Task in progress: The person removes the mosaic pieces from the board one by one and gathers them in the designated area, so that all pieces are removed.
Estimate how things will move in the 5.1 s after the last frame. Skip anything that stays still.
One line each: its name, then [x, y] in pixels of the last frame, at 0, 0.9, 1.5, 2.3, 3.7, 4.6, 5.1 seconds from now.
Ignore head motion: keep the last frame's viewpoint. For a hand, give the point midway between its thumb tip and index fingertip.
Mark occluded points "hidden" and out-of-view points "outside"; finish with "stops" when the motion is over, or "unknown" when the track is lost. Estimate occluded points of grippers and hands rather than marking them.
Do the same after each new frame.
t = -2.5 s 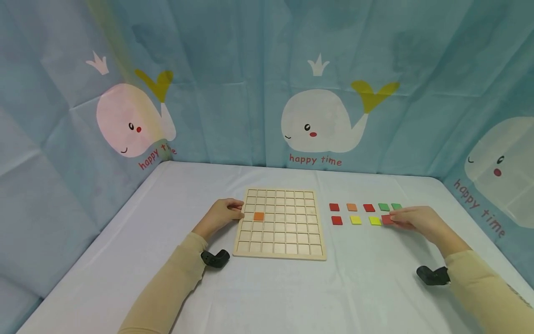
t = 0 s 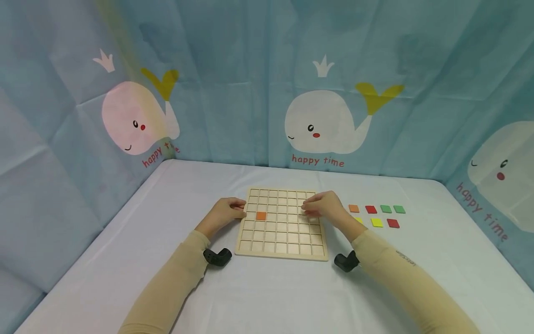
orange square mosaic tile: [261, 216] [261, 216] [261, 216] [261, 215] [306, 211] [341, 212] [361, 211]
right hand: [298, 207] [266, 215] [258, 215] [256, 213] [304, 208] [339, 209] [359, 207]

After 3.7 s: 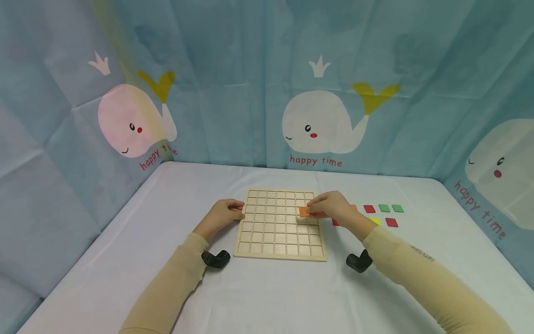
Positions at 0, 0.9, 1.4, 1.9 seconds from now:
orange square mosaic tile: [305, 212] [339, 212] [359, 211] [379, 214]
right hand: [302, 208] [337, 209] [358, 206] [378, 210]

